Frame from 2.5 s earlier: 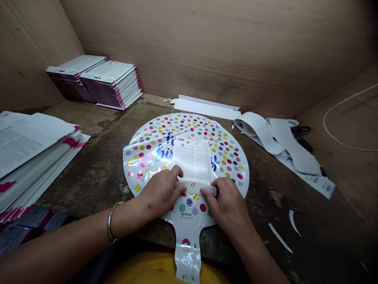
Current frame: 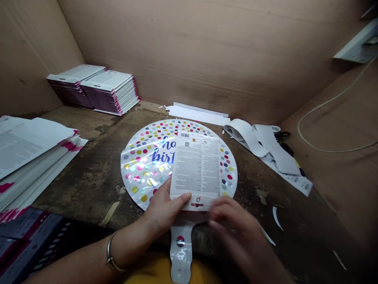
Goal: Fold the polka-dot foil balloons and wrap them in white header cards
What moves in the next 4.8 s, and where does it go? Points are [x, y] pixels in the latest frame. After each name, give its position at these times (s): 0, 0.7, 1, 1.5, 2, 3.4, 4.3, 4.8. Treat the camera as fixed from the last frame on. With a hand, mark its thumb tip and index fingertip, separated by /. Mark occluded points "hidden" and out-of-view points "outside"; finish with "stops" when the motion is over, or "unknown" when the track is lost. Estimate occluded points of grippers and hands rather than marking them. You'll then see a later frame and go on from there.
white printed header card: [196, 170] [178, 159] [104, 70] [108, 77] stops
polka-dot foil balloon: [168, 162] [168, 162] [168, 162] [168, 162] [180, 165] [262, 82] [185, 165] [189, 146]
left hand: [193, 191]/[187, 178] [164, 173]/[168, 167] [106, 80]/[104, 75] unknown

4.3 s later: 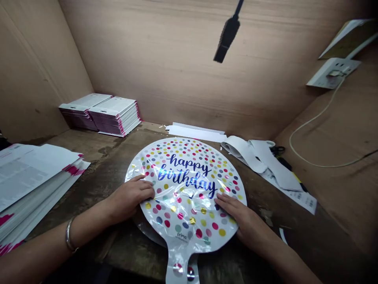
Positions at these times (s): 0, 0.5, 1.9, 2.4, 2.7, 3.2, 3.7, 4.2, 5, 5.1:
polka-dot foil balloon: [186, 188] [189, 167] [183, 168] [182, 168] [184, 169] [184, 167] [199, 170] [189, 200] [183, 177] [181, 172]
left hand: [145, 200]/[155, 200] [149, 162]/[145, 168] [188, 198]/[193, 180] [188, 201]/[192, 182] [170, 198]/[173, 179] [183, 191]/[187, 180] [185, 188]/[189, 186] [164, 204]/[169, 197] [152, 183]/[153, 190] [153, 184]/[153, 185]
right hand: [230, 223]/[215, 200] [226, 175]/[228, 185] [225, 175]/[227, 180] [240, 200]/[247, 187] [205, 199]/[200, 184] [209, 199]/[203, 183] [217, 216]/[207, 213] [221, 218]/[210, 199] [212, 188]/[210, 191] [210, 184]/[210, 189]

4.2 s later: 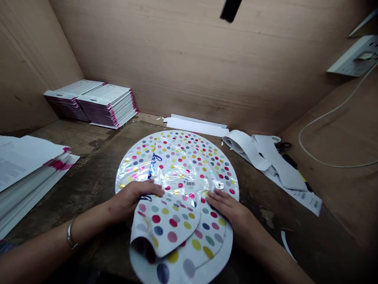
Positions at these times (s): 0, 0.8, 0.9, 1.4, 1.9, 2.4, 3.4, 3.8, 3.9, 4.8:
polka-dot foil balloon: [183, 201] [179, 175] [178, 170] [177, 172] [178, 172] [181, 174] [176, 173] [184, 168] [187, 159] [178, 190]
left hand: [156, 204]/[163, 196] [144, 181]/[145, 188] [145, 182]/[145, 183] [144, 184]/[151, 178] [179, 188]/[181, 168] [179, 190]/[178, 168] [163, 156]/[156, 154] [169, 150]/[169, 147] [173, 142]/[175, 139] [147, 194]/[154, 195]
right hand: [218, 220]/[207, 199] [210, 187]/[207, 189] [208, 183]/[207, 188] [204, 177]/[208, 185] [204, 178]/[210, 186] [185, 199]/[191, 181] [186, 200]/[190, 181] [205, 161]/[211, 144] [208, 150]/[207, 141] [209, 207]/[200, 204]

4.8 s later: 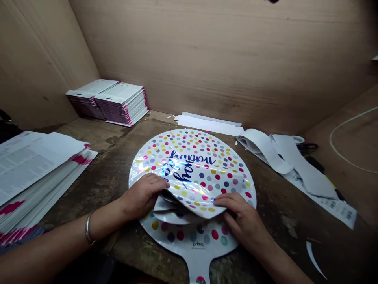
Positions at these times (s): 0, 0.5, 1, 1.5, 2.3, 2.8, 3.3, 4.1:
polka-dot foil balloon: [192, 189] [189, 180] [188, 178] [194, 179] [201, 181] [191, 207] [197, 182] [194, 182]
left hand: [161, 192]/[168, 193] [164, 178]/[167, 175] [177, 174]/[183, 164] [190, 183]/[190, 163] [187, 193]/[194, 173] [175, 202]/[183, 203] [177, 188]/[177, 189] [190, 202]/[195, 184]
right hand: [224, 208]/[215, 205] [213, 183]/[217, 193] [212, 181]/[214, 186] [215, 197]/[215, 181] [198, 171]/[199, 176] [210, 218]/[192, 201] [210, 193]/[211, 194] [207, 204]/[200, 178]

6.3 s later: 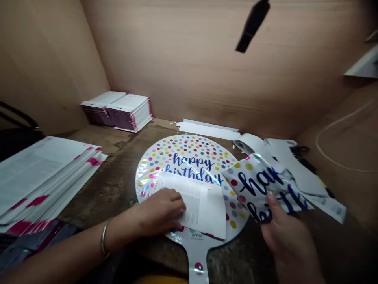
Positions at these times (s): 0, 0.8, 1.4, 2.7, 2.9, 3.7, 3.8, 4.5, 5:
polka-dot foil balloon: [266, 188] [214, 202] [246, 200] hidden hidden hidden hidden hidden hidden
white printed header card: [192, 204] [184, 204] [192, 198] [196, 203] [192, 197] [195, 194] stops
left hand: [183, 227]/[188, 212] [187, 229]/[195, 182] [186, 226]/[195, 178] [181, 223]/[201, 204] [183, 213]/[200, 199] [186, 214]/[192, 200] stops
right hand: [262, 193]/[269, 184] [221, 194]/[218, 187] [248, 193]/[246, 188] [222, 201]/[214, 193] [214, 214]/[207, 199] [194, 206]/[190, 206] [192, 207]/[187, 207] [195, 209]/[190, 212] [202, 206]/[199, 208]

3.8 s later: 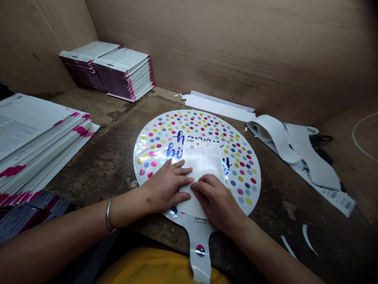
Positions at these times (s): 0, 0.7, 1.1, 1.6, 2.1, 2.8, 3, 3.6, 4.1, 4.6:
white printed header card: [201, 177] [200, 178] [201, 179] [201, 177] [203, 182] [203, 175] [203, 171] [206, 168] [230, 169] [226, 177]
left hand: [189, 197]/[195, 182] [188, 198]/[194, 181] [188, 197]/[195, 181] [188, 196]/[195, 181] [186, 196]/[196, 182] [193, 205]/[195, 206] [193, 193]/[191, 192] [192, 189]/[189, 153] [231, 200]/[221, 185] [231, 206]/[220, 189]
right hand: [196, 190]/[190, 190] [199, 193]/[194, 196] [207, 191]/[204, 193] [197, 188]/[197, 193] [229, 224]/[227, 201] [213, 213]/[206, 206] [214, 198]/[216, 202] [221, 185]/[228, 191] [252, 216]/[248, 195] [261, 222]/[268, 204]

